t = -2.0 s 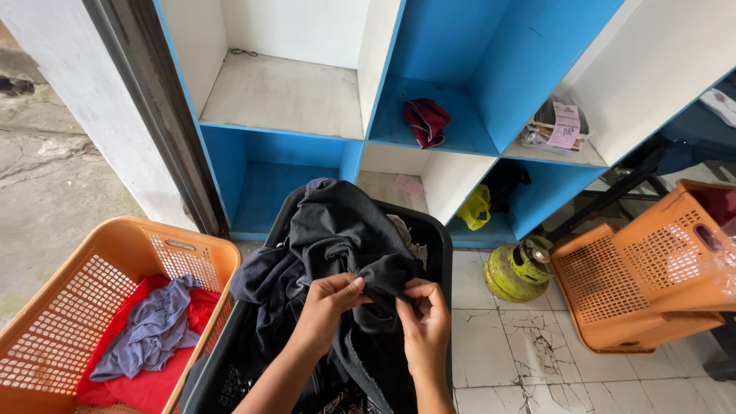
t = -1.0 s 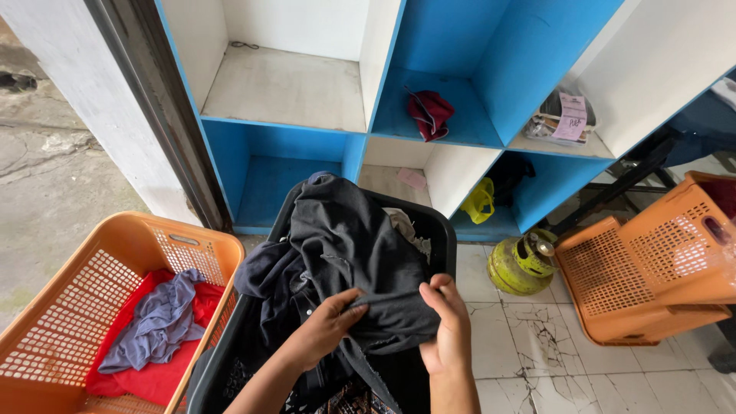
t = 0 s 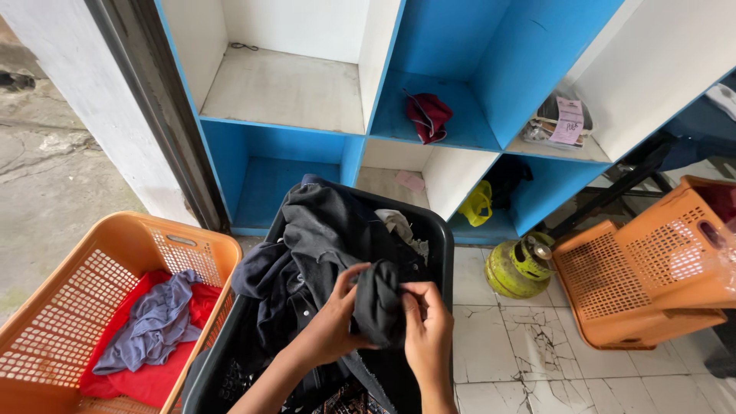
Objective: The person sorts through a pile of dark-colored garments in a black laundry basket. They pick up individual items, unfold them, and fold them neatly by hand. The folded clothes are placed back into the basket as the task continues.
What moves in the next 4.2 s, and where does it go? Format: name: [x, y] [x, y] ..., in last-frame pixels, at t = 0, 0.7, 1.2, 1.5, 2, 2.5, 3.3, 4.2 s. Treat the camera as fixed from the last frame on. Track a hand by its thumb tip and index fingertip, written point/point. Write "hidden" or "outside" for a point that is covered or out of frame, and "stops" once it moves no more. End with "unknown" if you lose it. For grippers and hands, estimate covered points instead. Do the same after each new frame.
dark gray and navy garment: [343, 253] [355, 259] [349, 258] [355, 256] [358, 238] [346, 229] [365, 253] [346, 252]
left hand: [376, 344]/[378, 276] [325, 276]/[315, 251] [370, 302]/[370, 308] [356, 291]/[358, 290] [344, 259]/[368, 268] [387, 278]/[370, 273] [358, 274]/[355, 283] [342, 276]/[351, 292]
right hand: [405, 292]/[401, 290] [448, 292]/[453, 294] [402, 308]/[408, 311] [421, 300]/[425, 306] [418, 269]/[420, 274] [401, 283]/[405, 284] [462, 293]/[448, 291] [394, 300]/[383, 297]

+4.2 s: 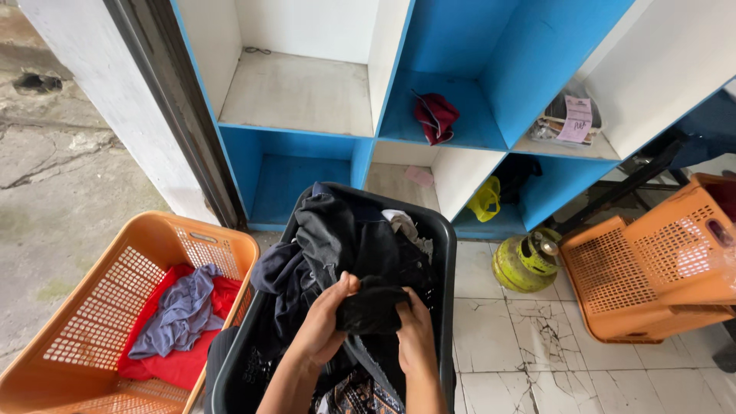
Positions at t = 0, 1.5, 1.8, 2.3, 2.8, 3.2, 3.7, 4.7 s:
dark gray and navy garment: [354, 255] [353, 260] [356, 270] [347, 274] [367, 302] [386, 288] [371, 188] [369, 269]
left hand: [350, 278]/[358, 291] [381, 339]/[390, 301] [394, 355]/[387, 331] [335, 310]/[325, 297] [350, 268]/[331, 256] [323, 301]/[347, 267] [292, 229]/[309, 176] [361, 325]/[341, 296]
right hand: [397, 297]/[387, 294] [442, 312]/[448, 307] [624, 357]/[610, 365] [342, 357]/[365, 312] [384, 402]/[395, 342] [346, 391]/[375, 339] [433, 211]/[434, 198] [360, 333]/[357, 290]

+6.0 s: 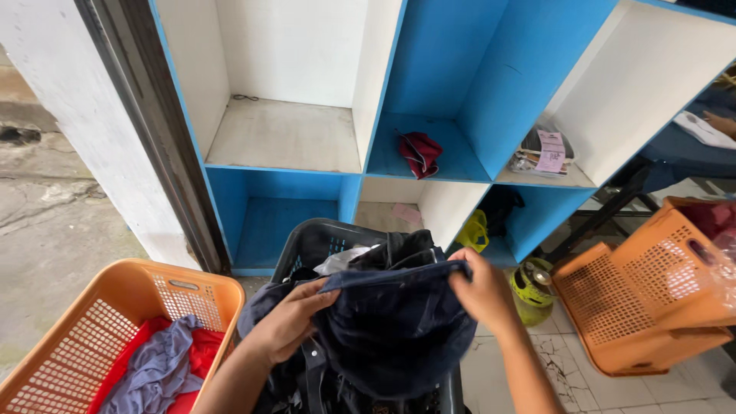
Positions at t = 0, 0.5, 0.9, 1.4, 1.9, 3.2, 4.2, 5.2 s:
dark gray and navy garment: [391, 316] [386, 293] [405, 296] [399, 297] [380, 299] [388, 320] [382, 315] [396, 292]
left hand: [337, 288]/[352, 281] [381, 324]/[380, 268] [344, 295]/[349, 275] [379, 320]/[355, 238] [362, 280]/[378, 281] [352, 304]/[366, 313] [350, 309]/[367, 309] [370, 282]/[354, 242]
right hand: [455, 275]/[454, 264] [404, 299]/[396, 286] [485, 259]/[478, 260] [463, 275]/[455, 282] [402, 311]/[409, 300] [416, 291]/[424, 277] [380, 340]/[388, 332] [475, 304]/[469, 307]

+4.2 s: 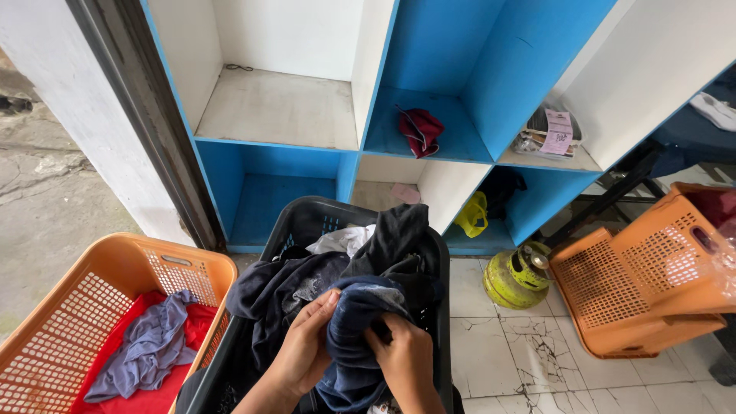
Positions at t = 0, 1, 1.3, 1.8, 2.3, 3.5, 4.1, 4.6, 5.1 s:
dark gray and navy garment: [368, 301] [383, 278] [371, 277] [369, 277] [369, 290] [362, 290] [369, 307] [386, 250] [371, 283]
left hand: [333, 295]/[352, 296] [356, 267]/[339, 224] [382, 316]/[369, 292] [380, 325]/[362, 299] [340, 275]/[362, 283] [347, 307]/[353, 272] [370, 384]/[364, 303] [286, 204]/[276, 196] [404, 332]/[381, 322]
right hand: [367, 327]/[375, 318] [466, 293]/[460, 297] [397, 292]/[402, 309] [395, 300]/[398, 314] [396, 292]/[397, 284] [369, 319]/[371, 311] [404, 313]/[393, 311] [565, 303]/[552, 283] [423, 294]/[417, 306]

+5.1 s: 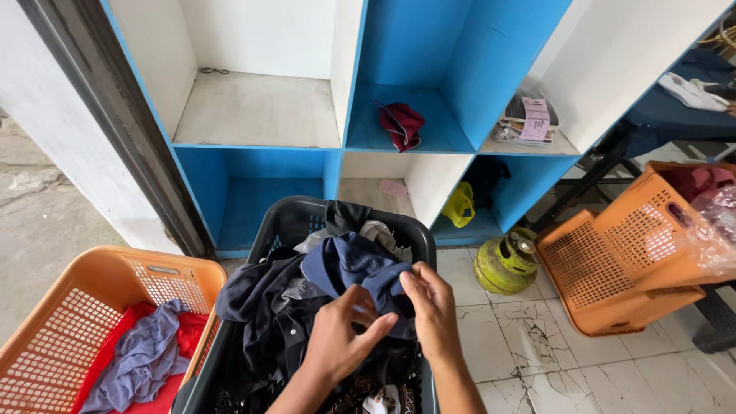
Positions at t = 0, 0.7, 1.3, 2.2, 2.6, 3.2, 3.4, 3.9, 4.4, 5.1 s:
dark gray and navy garment: [357, 270] [357, 278] [349, 272] [378, 292] [372, 261] [338, 261] [340, 263] [347, 269] [337, 271] [330, 276]
left hand: [390, 313]/[368, 307] [338, 293]/[352, 285] [338, 286]/[353, 279] [323, 241]/[331, 260] [369, 257]/[349, 249] [353, 301]/[360, 313] [339, 292]/[351, 300] [363, 317]/[372, 311] [342, 314]/[354, 289] [354, 353]/[347, 304]
right hand: [406, 277]/[401, 288] [423, 268]/[411, 271] [407, 273]/[414, 277] [464, 321]/[453, 308] [426, 292]/[423, 296] [379, 298]/[392, 296] [389, 300]/[393, 302] [400, 287]/[397, 297] [384, 271]/[385, 286] [451, 317]/[444, 292]

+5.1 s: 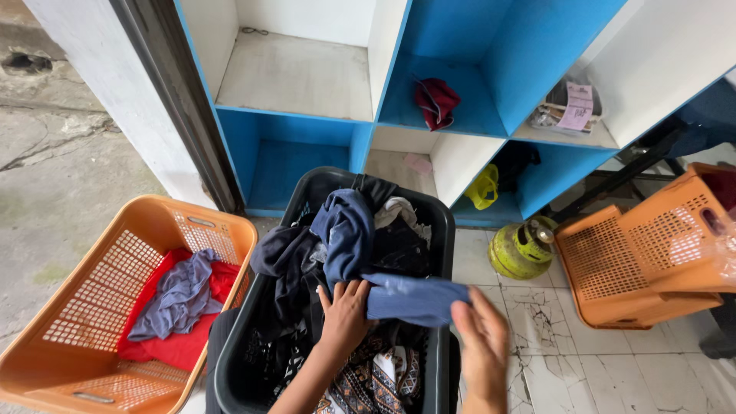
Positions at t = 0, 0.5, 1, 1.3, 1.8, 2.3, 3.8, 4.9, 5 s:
dark gray and navy garment: [357, 253] [366, 257] [403, 282] [446, 302] [371, 266] [369, 284] [396, 315] [374, 293] [374, 291]
left hand: [369, 322]/[368, 279] [373, 304]/[378, 290] [351, 273]/[329, 225] [373, 258]/[378, 234] [342, 251]/[351, 236] [353, 242]/[309, 206] [361, 307]/[353, 278] [338, 259]/[353, 265] [346, 264]/[361, 269]
right hand: [464, 306]/[460, 282] [461, 324]/[512, 286] [494, 340]/[489, 318] [586, 350]/[588, 321] [417, 279]/[460, 241] [396, 269]/[400, 247] [446, 291]/[431, 289] [385, 300]/[382, 290] [384, 296]/[381, 288]

